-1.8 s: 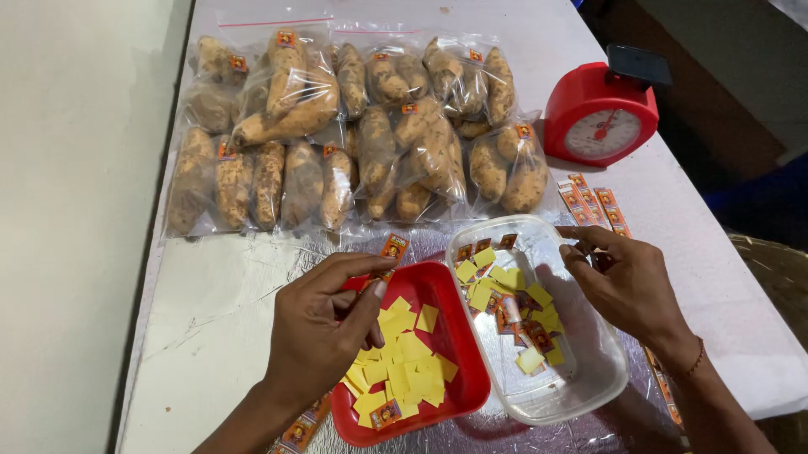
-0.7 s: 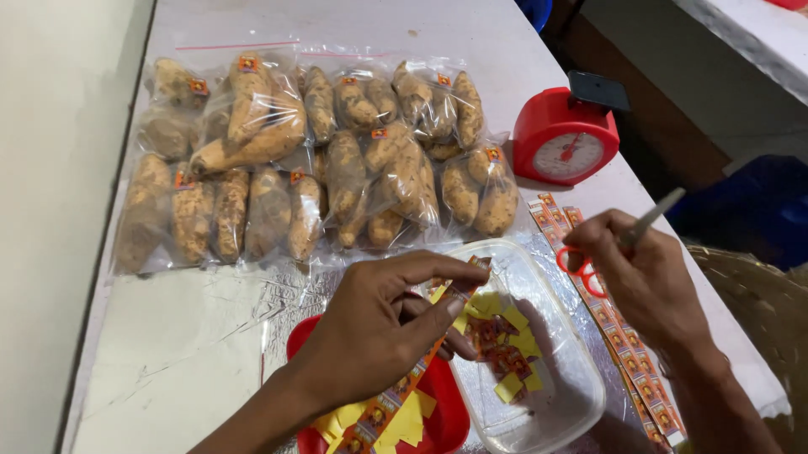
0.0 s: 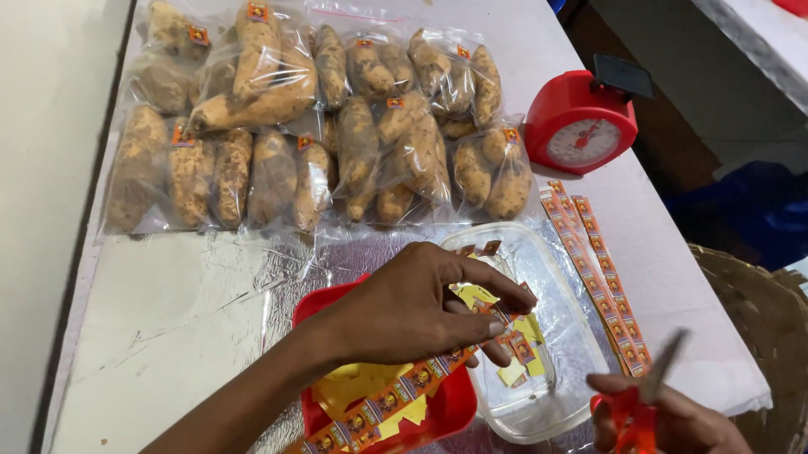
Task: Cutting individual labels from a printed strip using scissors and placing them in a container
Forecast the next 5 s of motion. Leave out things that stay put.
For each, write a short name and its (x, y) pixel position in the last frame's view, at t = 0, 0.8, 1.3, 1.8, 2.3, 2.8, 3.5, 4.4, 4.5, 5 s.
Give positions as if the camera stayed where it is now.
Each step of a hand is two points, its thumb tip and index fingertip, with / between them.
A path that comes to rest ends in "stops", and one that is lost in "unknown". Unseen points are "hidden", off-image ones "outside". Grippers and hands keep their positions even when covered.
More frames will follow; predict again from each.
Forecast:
orange printed label strip: (404, 388) (403, 415) (405, 422) (405, 421) (407, 423) (411, 421) (417, 423) (418, 416) stops
red-handled scissors: (644, 401) (544, 448) (538, 453) (539, 450) (540, 453) (542, 453) outside (530, 447) (529, 447) (534, 452)
left hand: (507, 326)/(533, 312) (511, 384)/(537, 360) (507, 382)/(541, 363) (498, 381)/(537, 361) (501, 379)/(536, 365) (501, 385)/(539, 365) (506, 388)/(545, 370) (510, 386)/(544, 366) stops
right hand: outside/(600, 384) outside/(531, 443) outside/(532, 448) outside/(532, 446) outside/(535, 448) outside/(538, 450) outside outside/(536, 450) stops

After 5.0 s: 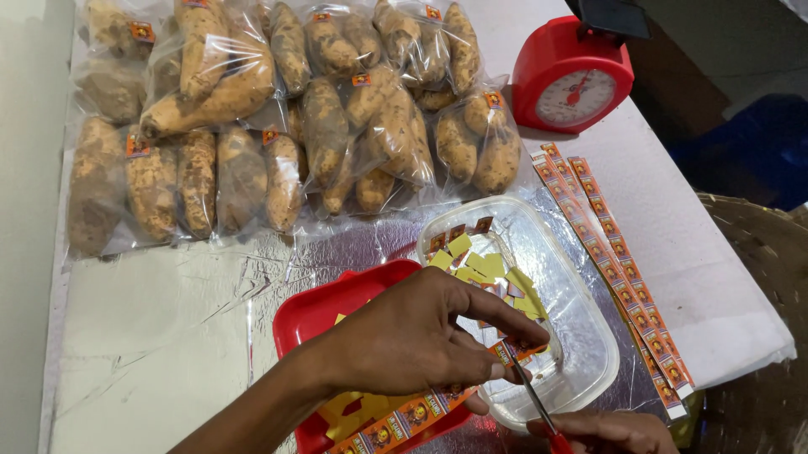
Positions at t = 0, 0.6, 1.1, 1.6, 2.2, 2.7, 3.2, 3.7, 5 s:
red-handled scissors: (549, 425) (550, 432) (550, 429) (552, 431) (553, 431) (553, 433) (553, 431) (552, 431) (572, 432)
left hand: (513, 378)/(545, 351) (512, 386)/(551, 358) (514, 385)/(549, 359) (512, 383)/(552, 358) (514, 384)/(552, 359) (514, 387)/(552, 362) (514, 386)/(554, 360) (507, 385)/(555, 366) (509, 380)/(550, 347)
right hand: (637, 425)/(549, 424) (640, 430)/(549, 429) (643, 432)/(550, 429) (642, 431)/(550, 427) (642, 431)/(555, 426) (615, 440)/(550, 426) outside/(552, 426) (637, 433)/(549, 424) (663, 434)/(578, 432)

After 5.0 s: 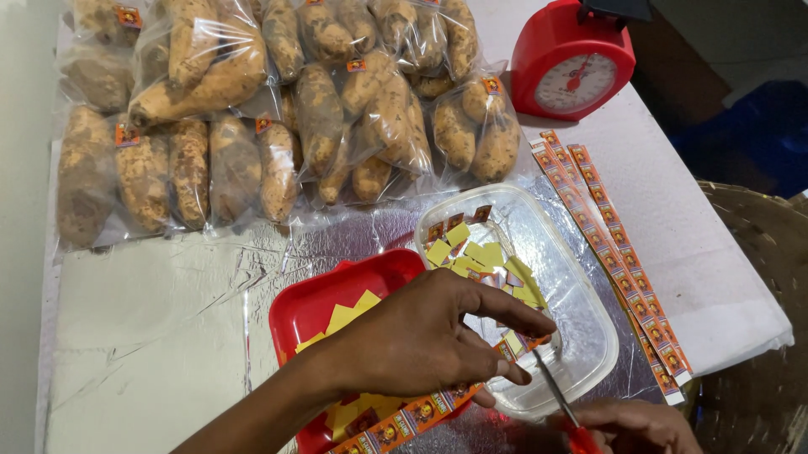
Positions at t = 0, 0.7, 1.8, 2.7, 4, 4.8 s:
orange printed label strip: (422, 411) (428, 409) (421, 411) outside outside outside
red-handled scissors: (571, 420) (622, 414) (603, 417) (511, 434) stops
left hand: (508, 368)/(549, 336) (502, 357)/(533, 321) (515, 359)/(508, 314) (445, 410)/(436, 350) (407, 419)/(428, 329) (404, 430)/(430, 318)
right hand: (661, 421)/(576, 419) (671, 442)/(606, 407) outside/(582, 412) outside/(512, 433) (573, 430)/(519, 426) outside/(519, 426)

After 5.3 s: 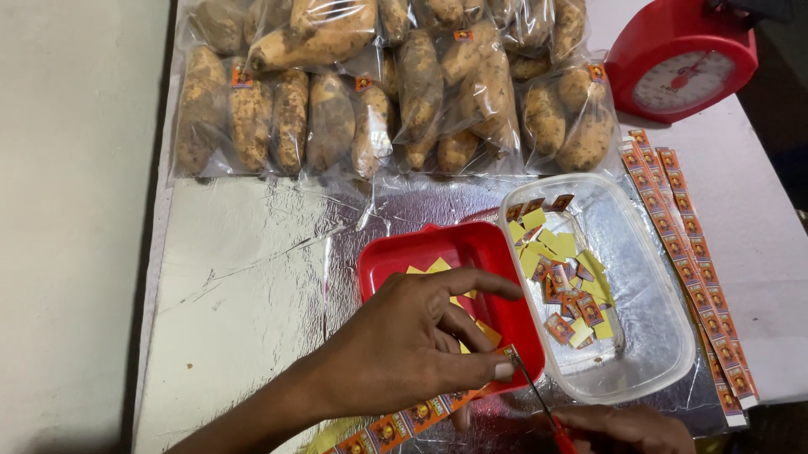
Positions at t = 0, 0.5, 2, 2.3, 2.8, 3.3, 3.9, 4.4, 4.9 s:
orange printed label strip: (420, 414) (411, 412) (411, 409) (410, 409) (410, 411) (404, 409) (327, 394) (507, 305) (535, 196)
red-handled scissors: (552, 420) (553, 421) (548, 421) (548, 420) (546, 420) (546, 421) (626, 426) (660, 393) (517, 226)
left hand: (515, 377)/(529, 311) (510, 374)/(501, 373) (507, 377)/(505, 371) (506, 376)/(504, 371) (506, 381)/(505, 379) (501, 377)/(491, 390) (467, 273)/(480, 269) (606, 364)/(562, 304) (537, 224)/(521, 247)
right hand: outside/(560, 416) (644, 422)/(561, 420) (575, 430)/(551, 414) (621, 419)/(552, 415) (645, 426)/(552, 412) (613, 417)/(549, 417) (726, 442)/(619, 415) (657, 446)/(663, 368) (507, 356)/(518, 317)

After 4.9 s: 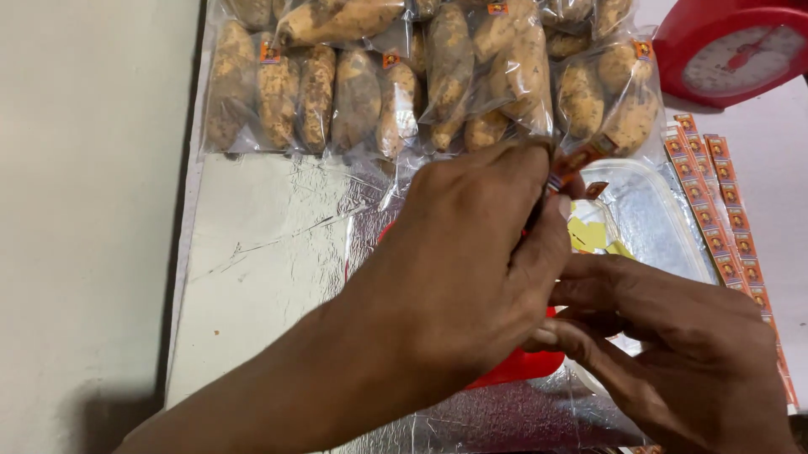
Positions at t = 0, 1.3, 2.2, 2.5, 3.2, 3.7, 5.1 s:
orange printed label strip: (564, 170) (522, 88) (527, 103) (529, 108) (540, 109) stops
red-handled scissors: (543, 202) (508, 190) (519, 203) (519, 210) (526, 213) stops
left hand: (565, 200)/(546, 225) (532, 124)/(495, 163) (534, 142)/(492, 182) (538, 142)/(491, 179) (539, 148)/(531, 169) (537, 146)/(479, 191) (540, 151)/(505, 180)
right hand: (526, 339)/(539, 300) (506, 333)/(500, 339) (570, 227)/(566, 227) (553, 231)/(541, 223) (614, 236)/(596, 204) (590, 268)/(568, 248) (581, 318)/(575, 303)

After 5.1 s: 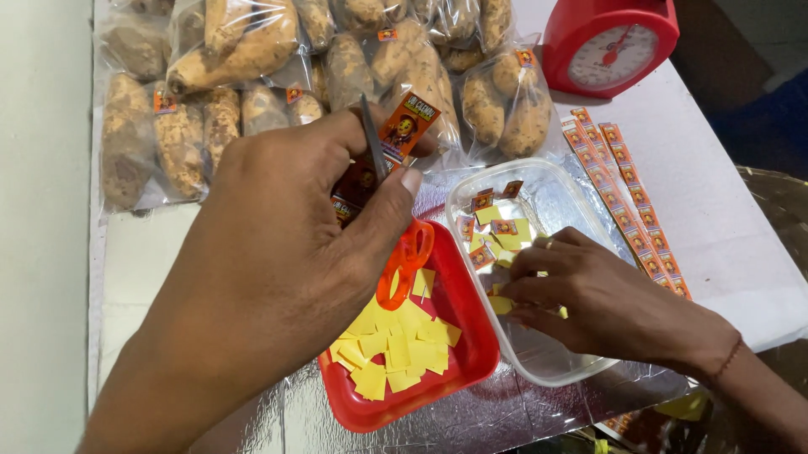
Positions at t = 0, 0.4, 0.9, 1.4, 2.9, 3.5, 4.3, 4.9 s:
orange printed label strip: (394, 143) (400, 146) (402, 149) (403, 149) (404, 145) (410, 154) (419, 159) (422, 157)
red-handled scissors: (403, 236) (410, 236) (411, 237) (412, 239) (410, 244) (417, 242) (424, 246) (425, 247)
left hand: (403, 179)/(378, 210) (408, 180)/(365, 221) (410, 182)/(372, 223) (412, 179)/(376, 222) (414, 178)/(371, 219) (417, 183)/(399, 217) (428, 188)/(395, 225) (430, 185)/(389, 232)
right hand: (505, 319)/(500, 304) (535, 246)/(486, 225) (497, 255)/(479, 229) (505, 252)/(512, 249) (546, 244)/(531, 241) (592, 311)/(561, 319) (614, 258)/(562, 239) (581, 264)/(521, 245)

